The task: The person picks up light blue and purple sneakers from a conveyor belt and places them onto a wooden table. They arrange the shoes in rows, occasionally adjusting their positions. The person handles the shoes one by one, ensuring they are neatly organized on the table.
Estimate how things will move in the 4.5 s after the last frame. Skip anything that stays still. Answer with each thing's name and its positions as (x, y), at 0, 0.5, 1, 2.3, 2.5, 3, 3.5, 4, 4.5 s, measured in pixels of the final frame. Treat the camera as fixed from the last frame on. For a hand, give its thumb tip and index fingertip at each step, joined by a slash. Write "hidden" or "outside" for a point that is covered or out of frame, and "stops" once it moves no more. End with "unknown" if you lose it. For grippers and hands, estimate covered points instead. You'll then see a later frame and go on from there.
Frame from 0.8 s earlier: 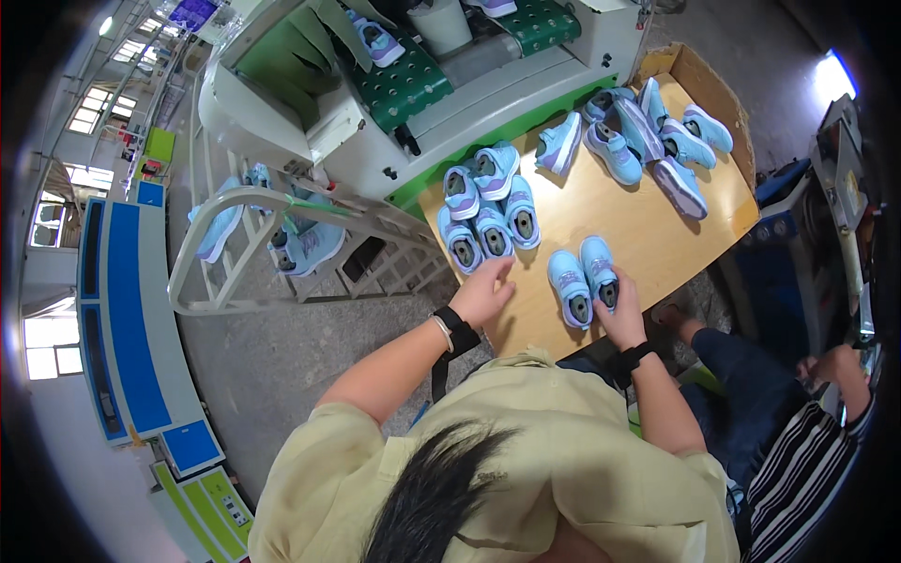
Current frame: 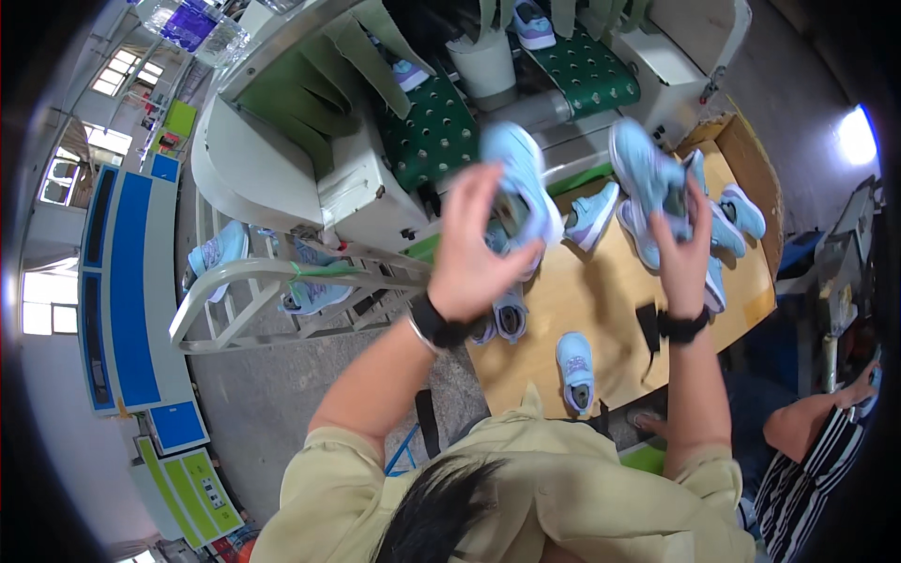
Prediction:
light blue and purple sneaker: (649, 177) (556, 57) (556, 57) (556, 57) (556, 57) hidden hidden hidden hidden
light blue and purple sneaker: (518, 190) (418, 85) (418, 85) (418, 85) (418, 85) hidden hidden hidden hidden
light blue and purple sneaker: (488, 260) (488, 260) (482, 253) (405, 115) (399, 120) stops
light blue and purple sneaker: (526, 244) (526, 244) (526, 244) (543, 64) (530, 63) stops
light blue and purple sneaker: (481, 324) (481, 324) (481, 324) (481, 324) (481, 324) (481, 324) (483, 343) (480, 330) (427, 112)
light blue and purple sneaker: (510, 312) (510, 312) (510, 312) (510, 312) (510, 312) (510, 312) (523, 341) (535, 324) (588, 66)
left hand: (533, 244)/(502, 168) (501, 220)/(478, 168) (491, 267)/(457, 222) (451, 142)/(409, 118) (486, 271)/(469, 236) (507, 329)/(481, 283) (525, 375)/(513, 319) (509, 348)/(487, 305) (457, 136)/(400, 96)
right hand: (653, 215)/(684, 178) (615, 234)/(628, 204) (570, 297)/(586, 268) (584, 144)/(606, 104) (577, 323)/(581, 283) (572, 384)/(584, 348) (574, 371)/(585, 336) (546, 332)/(563, 289) (586, 86)/(601, 51)

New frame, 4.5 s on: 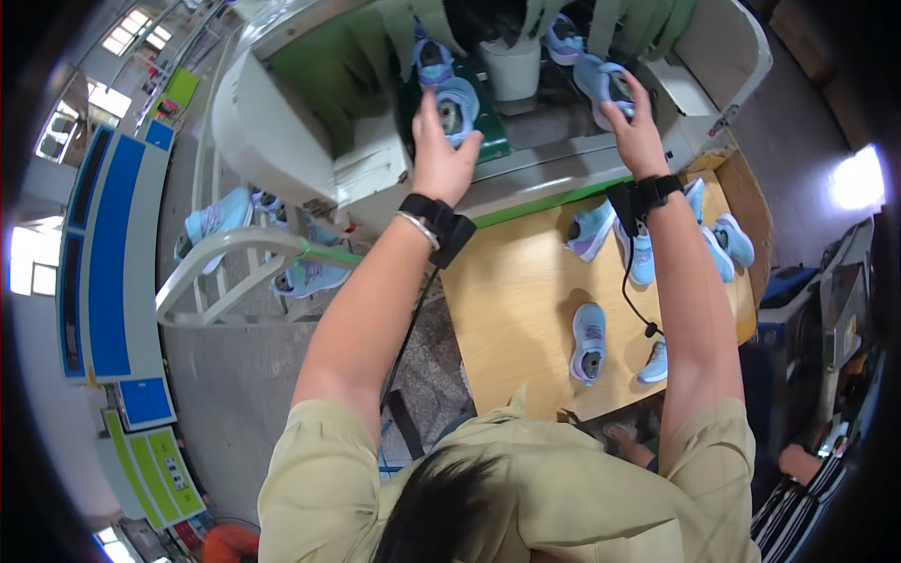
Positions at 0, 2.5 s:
light blue and purple sneaker: (455, 110) (446, 57)
light blue and purple sneaker: (605, 89) (578, 47)
light blue and purple sneaker: (655, 365) (572, 347)
left hand: (475, 138)/(425, 91) (547, 383)/(551, 350)
right hand: (599, 106)/(617, 76) (649, 354)/(653, 337)

